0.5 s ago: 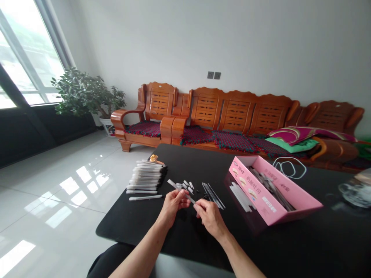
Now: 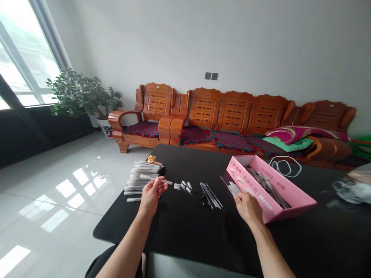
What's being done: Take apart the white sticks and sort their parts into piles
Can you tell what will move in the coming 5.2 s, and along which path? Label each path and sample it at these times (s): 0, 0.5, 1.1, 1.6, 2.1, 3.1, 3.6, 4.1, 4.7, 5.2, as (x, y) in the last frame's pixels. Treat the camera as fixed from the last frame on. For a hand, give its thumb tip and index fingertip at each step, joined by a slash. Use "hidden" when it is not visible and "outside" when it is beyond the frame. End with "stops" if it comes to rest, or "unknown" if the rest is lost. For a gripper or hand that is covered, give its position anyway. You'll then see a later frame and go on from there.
white pen barrel: (157, 179) (179, 192) (190, 200) (191, 206) (231, 192) (232, 191) hidden hidden hidden hidden
white pen barrel: (138, 199) (138, 199) (138, 199) (138, 199) (138, 199) (138, 199) (137, 199) (166, 206) (177, 199) (181, 193)
thin pen refill: (228, 187) (213, 193) hidden hidden hidden hidden hidden hidden hidden hidden
small white pen cap: hidden hidden (177, 186) (167, 185) (175, 189) hidden hidden hidden hidden hidden
left hand: (160, 178)/(163, 178) (183, 190)/(185, 191) (185, 190)/(188, 188) (168, 180)/(171, 183) (178, 188)/(177, 187) (179, 198)/(184, 193) (160, 197)/(164, 197) (180, 211)/(185, 205) (183, 201)/(187, 203) (182, 188)/(185, 193)
right hand: (236, 196)/(237, 205) (222, 197)/(222, 205) (197, 210)/(192, 217) (196, 208)/(195, 219) (233, 195)/(231, 200) (232, 197)/(230, 196) (220, 195)/(218, 195) (195, 208)/(194, 215) (195, 200)/(193, 213) (197, 199)/(194, 208)

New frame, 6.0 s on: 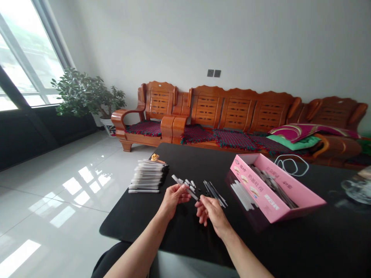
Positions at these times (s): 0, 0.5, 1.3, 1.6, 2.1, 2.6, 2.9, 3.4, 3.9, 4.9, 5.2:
white pen barrel: (186, 189) (186, 189) (180, 187) (180, 188) (185, 190) (169, 182) (187, 189) (197, 204) (197, 202) (235, 193) (237, 192)
thin pen refill: hidden hidden hidden hidden (198, 201) (218, 191) hidden hidden hidden hidden hidden
left hand: (187, 185)/(189, 188) (187, 185)/(189, 188) (182, 183)/(183, 186) (182, 184)/(183, 188) (186, 187)/(187, 190) (171, 179)/(172, 180) (188, 187)/(192, 189) (188, 187)/(192, 189) (188, 187)/(191, 189) (184, 189)/(183, 190) (182, 192)/(182, 189)
right hand: (201, 197)/(197, 205) (199, 200)/(198, 204) (202, 201)/(201, 206) (212, 196)/(211, 200) (200, 199)/(198, 205) (228, 197)/(227, 205) (213, 195)/(210, 198) (202, 203)/(193, 211) (197, 202)/(196, 209) (235, 195)/(234, 194) (237, 197)/(235, 196)

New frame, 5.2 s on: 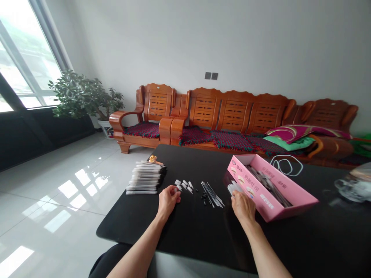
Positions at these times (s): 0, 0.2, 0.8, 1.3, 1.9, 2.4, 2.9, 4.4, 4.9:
white pen barrel: (141, 192) (141, 192) (141, 192) (141, 194) (184, 198) (187, 195) (183, 192) stops
left hand: (180, 192)/(179, 189) (179, 192)/(177, 184) (174, 190)/(175, 183) (149, 194)/(153, 193) (191, 202)/(195, 205) (186, 189)/(189, 192) (185, 189)/(187, 192) stops
right hand: (234, 197)/(232, 196) (232, 199)/(230, 199) (229, 196)/(228, 193) (224, 193)/(222, 189) (199, 200)/(195, 213) (198, 202)/(195, 211) stops

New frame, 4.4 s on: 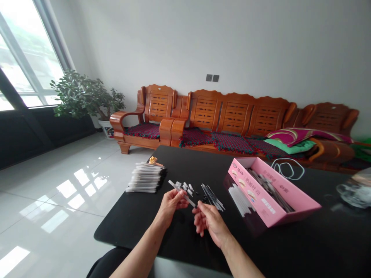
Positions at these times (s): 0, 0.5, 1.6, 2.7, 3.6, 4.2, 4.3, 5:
white pen barrel: (182, 194) (182, 194) (180, 194) (195, 206) (194, 207) (193, 206) (199, 204) (231, 199)
small white pen cap: hidden hidden hidden hidden (185, 194) (174, 187) (175, 188) (179, 199)
left hand: (184, 191)/(187, 194) (184, 191)/(186, 195) (183, 191)/(184, 194) (190, 195)/(193, 193) (189, 193)/(192, 196) (176, 185)/(177, 186) (174, 183)/(176, 183) (180, 195)/(179, 196)
right hand: (199, 203)/(194, 213) (197, 205)/(194, 213) (195, 205)/(194, 212) (198, 209)/(196, 217) (197, 205)/(191, 214) (196, 210)/(194, 215) (204, 206)/(200, 208) (231, 200)/(229, 198)

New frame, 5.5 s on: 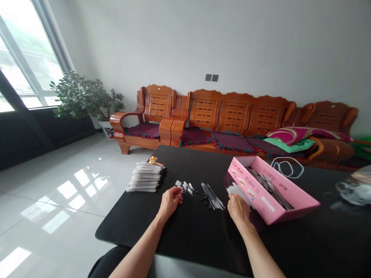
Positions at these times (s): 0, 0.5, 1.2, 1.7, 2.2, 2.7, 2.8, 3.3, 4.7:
white pen barrel: (141, 190) (141, 190) (141, 191) (170, 190) (186, 191) (182, 195) stops
left hand: (183, 194)/(183, 191) (163, 188)/(166, 185) (151, 193)/(153, 190) (176, 197)/(180, 196) (183, 191)/(184, 190) (183, 189)/(185, 194) stops
right hand: (232, 199)/(228, 198) (228, 196)/(225, 195) (226, 195)/(224, 195) (199, 202)/(196, 210) (199, 200)/(194, 210) (198, 201)/(192, 214) (197, 202)/(193, 214) (196, 204)/(194, 212) (194, 207)/(195, 213)

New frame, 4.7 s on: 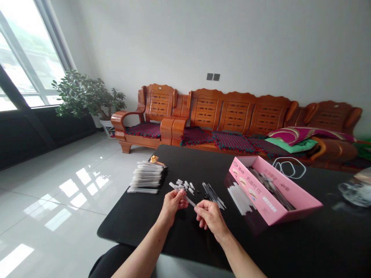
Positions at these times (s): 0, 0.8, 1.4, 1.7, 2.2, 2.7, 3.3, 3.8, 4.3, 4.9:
white pen barrel: (183, 195) (181, 194) (177, 190) (165, 184) (185, 195) (184, 195) (188, 196) (196, 207) (194, 204) (230, 197)
thin pen refill: hidden hidden (199, 205) (216, 195) hidden hidden hidden hidden hidden hidden
left hand: (185, 189)/(185, 195) (183, 188)/(183, 194) (179, 185)/(180, 189) (169, 180)/(170, 182) (187, 191)/(189, 194) (187, 192)/(188, 195) (190, 193)/(191, 195) (185, 188)/(190, 191) (186, 189)/(190, 193) (181, 190)/(182, 193)
right hand: (195, 207)/(196, 212) (206, 200)/(207, 202) (203, 206)/(202, 213) (224, 201)/(223, 209) (211, 203)/(209, 209) (199, 205)/(199, 206) (203, 200)/(199, 212) (203, 201)/(193, 212) (198, 203)/(195, 216) (229, 199)/(229, 202)

